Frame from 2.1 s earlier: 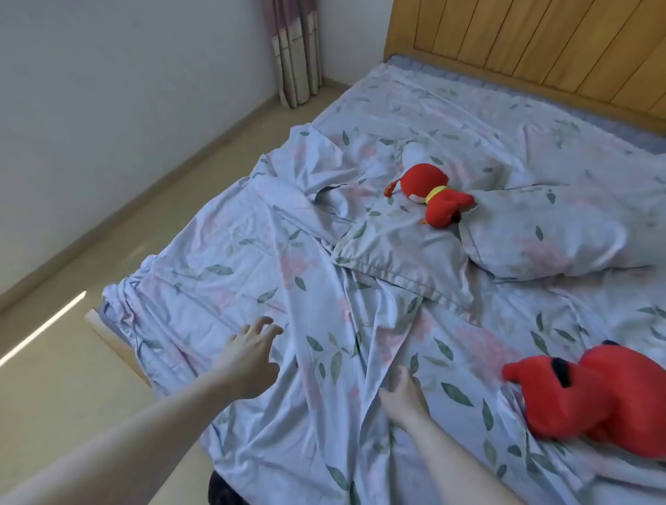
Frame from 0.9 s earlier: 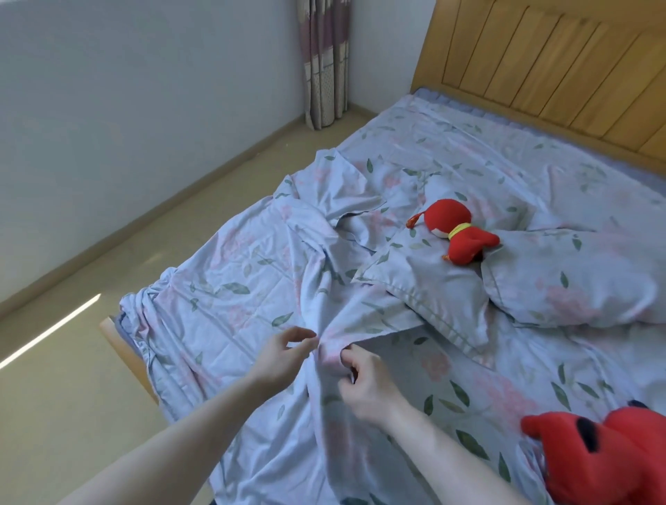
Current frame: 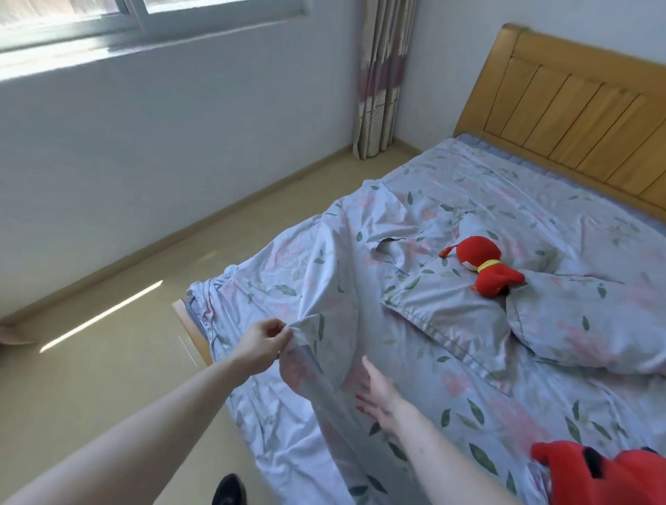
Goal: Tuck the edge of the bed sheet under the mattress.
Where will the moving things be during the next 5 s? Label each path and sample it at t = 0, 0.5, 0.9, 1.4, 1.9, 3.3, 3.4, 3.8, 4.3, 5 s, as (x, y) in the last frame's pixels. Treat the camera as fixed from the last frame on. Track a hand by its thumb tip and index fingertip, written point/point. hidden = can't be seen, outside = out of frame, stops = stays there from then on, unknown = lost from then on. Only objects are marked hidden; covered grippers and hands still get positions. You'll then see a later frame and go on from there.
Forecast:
pale blue floral bed sheet: (416, 349) (353, 333) (308, 325) (267, 311) (306, 282) (178, 244) (196, 252) (212, 259) (204, 254) (197, 252)
left hand: (292, 328)/(291, 338) (243, 325)/(241, 340) (156, 338)/(154, 351) (139, 240)/(147, 248) (183, 260)/(186, 258) (93, 237)/(106, 238) (94, 234)/(104, 243) (95, 235)/(107, 244) (79, 242)/(88, 242) (46, 255)/(54, 257)
right hand: (359, 359)/(356, 369) (275, 338)/(268, 352) (227, 286)/(218, 266) (160, 290)/(130, 282) (175, 285)/(166, 280) (71, 204)/(63, 211) (90, 219)/(89, 225) (121, 305)/(144, 294) (127, 286)/(113, 285) (105, 296)/(105, 304)

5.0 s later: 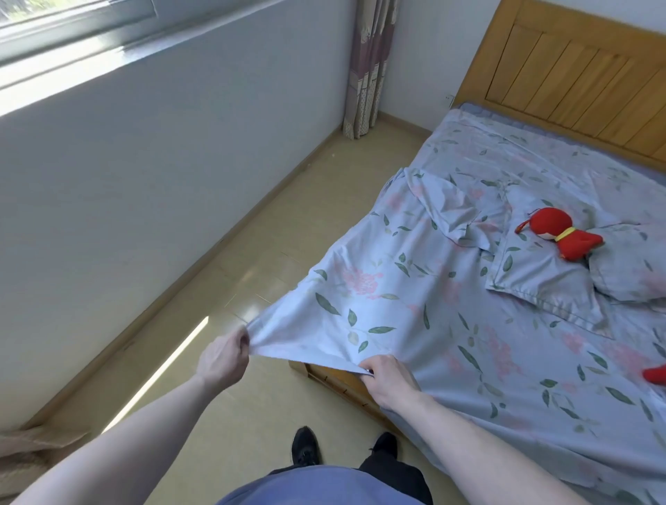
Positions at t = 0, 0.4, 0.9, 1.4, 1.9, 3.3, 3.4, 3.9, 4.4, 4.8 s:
pale blue floral bed sheet: (479, 302) (476, 303) (469, 306) (454, 303) (428, 308) (423, 311) (427, 312) (420, 310) (446, 325) (446, 325)
left hand: (238, 342)/(245, 342) (248, 337)/(250, 336) (255, 326)/(251, 326) (226, 339)/(227, 341) (206, 367)/(208, 372) (287, 327)/(285, 320) (288, 334)/(290, 328) (284, 316)/(278, 319) (286, 371)/(288, 364) (328, 397)/(333, 387)
right hand: (362, 371)/(376, 381) (361, 372)/(373, 383) (351, 368)/(367, 381) (324, 385)/(325, 393) (290, 407)/(293, 419) (327, 358)/(337, 346) (328, 363)/(338, 352) (335, 347)/(335, 350) (327, 384)/(331, 376) (391, 428)/(401, 410)

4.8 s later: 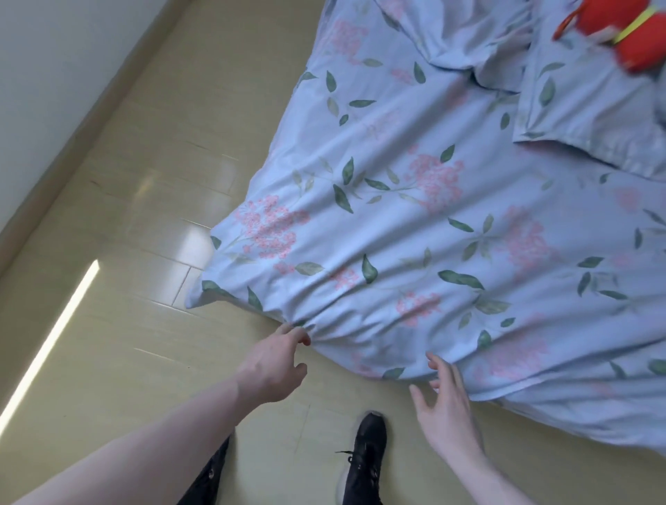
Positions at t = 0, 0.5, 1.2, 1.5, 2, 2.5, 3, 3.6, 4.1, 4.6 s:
pale blue floral bed sheet: (468, 208) (456, 215) (414, 205) (411, 210) (411, 206) (404, 213) (429, 219) (441, 222) (435, 220) (450, 220)
left hand: (297, 362)/(302, 341) (329, 338)/(309, 323) (320, 363)/(318, 372) (317, 342)/(307, 340) (217, 296)/(185, 275) (178, 287)/(175, 291) (305, 343)/(301, 330) (346, 365)/(354, 329) (336, 374)/(341, 350) (346, 396)/(358, 359)
right hand: (410, 388)/(423, 356) (411, 356)/(416, 324) (406, 358)/(413, 366) (393, 341)/(398, 341) (378, 335)/(385, 358) (391, 349)/(402, 382) (396, 367)/(409, 349) (403, 347)/(405, 364) (407, 353)/(417, 355) (464, 404)/(486, 411)

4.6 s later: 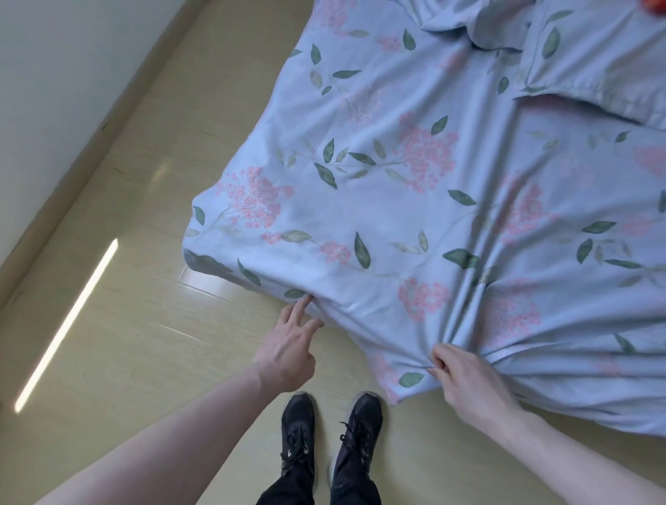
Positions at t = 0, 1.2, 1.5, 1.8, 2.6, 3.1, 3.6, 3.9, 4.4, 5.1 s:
pale blue floral bed sheet: (447, 193) (514, 205) (563, 208) (648, 215) (604, 248) (610, 268) (593, 270) (551, 261) (567, 249) (638, 250)
left hand: (304, 351)/(321, 318) (439, 398)/(446, 353) (448, 375)/(451, 344) (548, 442)/(553, 413) (517, 478)/(538, 487) (484, 487)/outside outside outside/(466, 496) (505, 457)/(507, 435) (618, 407)/(607, 382)
right hand: (427, 366)/(445, 371) (487, 350)/(497, 369) (533, 368)/(548, 388) (614, 389)/(649, 416) outside/(606, 451) (609, 463)/(622, 474) outside (600, 504)/(594, 504) (622, 461)/(614, 439) outside

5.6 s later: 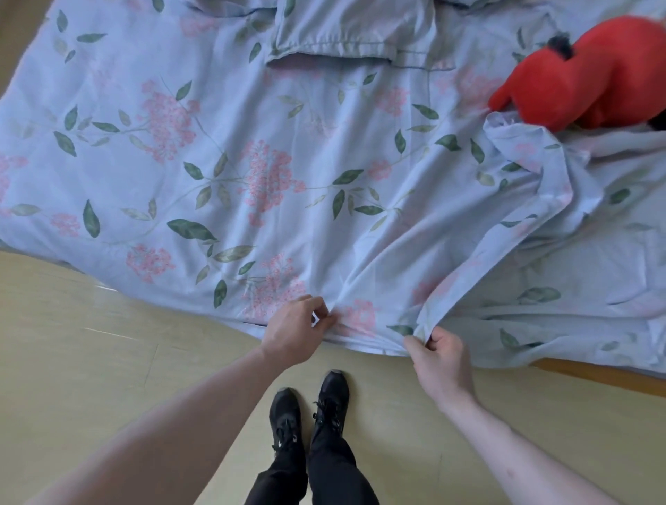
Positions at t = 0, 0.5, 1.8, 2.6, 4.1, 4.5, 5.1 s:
pale blue floral bed sheet: (333, 177) (345, 200) (454, 178) (493, 212) (536, 201) (587, 207) (575, 226)
left hand: (335, 313)/(325, 319) (299, 405)/(309, 387) (476, 330)/(482, 315) (545, 416)/(550, 383) (583, 301)/(565, 288) (644, 310)/(660, 311) outside
right hand: (404, 340)/(426, 359) (449, 415)/(450, 447) (528, 307)/(528, 315) (605, 399)/(628, 416) (647, 327)/(637, 320) outside outside

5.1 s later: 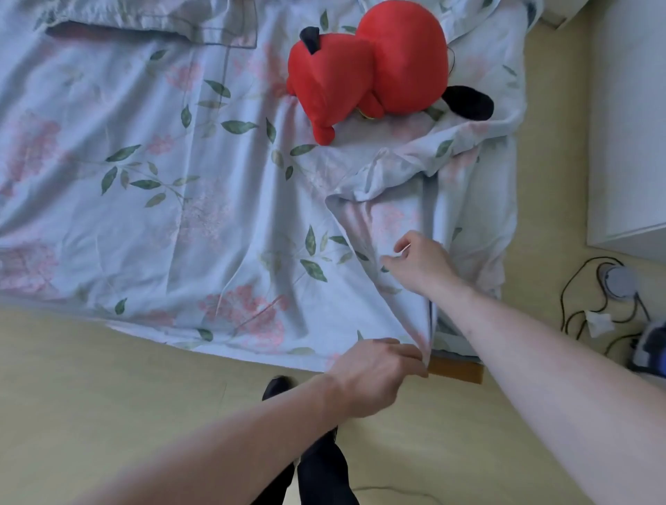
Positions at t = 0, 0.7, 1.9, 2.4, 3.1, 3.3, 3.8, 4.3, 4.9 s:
pale blue floral bed sheet: (255, 187) (291, 194) (335, 221) (374, 222) (349, 220) (336, 216) (321, 223) (323, 229) (295, 228)
left hand: (390, 368)/(423, 370) (323, 353)/(322, 346) (331, 349)/(342, 343) (336, 355)/(351, 361) (346, 359)/(357, 359) (358, 358)/(353, 358) (357, 362)/(351, 366) (369, 377)/(363, 382) (344, 400)/(344, 388)
right hand: (386, 258)/(397, 252) (544, 353)/(534, 343) (481, 302)/(489, 306) (622, 370)/(602, 369) (481, 346)/(496, 364) (474, 368)/(469, 383) (464, 362)/(461, 369) (505, 392)/(496, 413) (470, 403)/(478, 413)

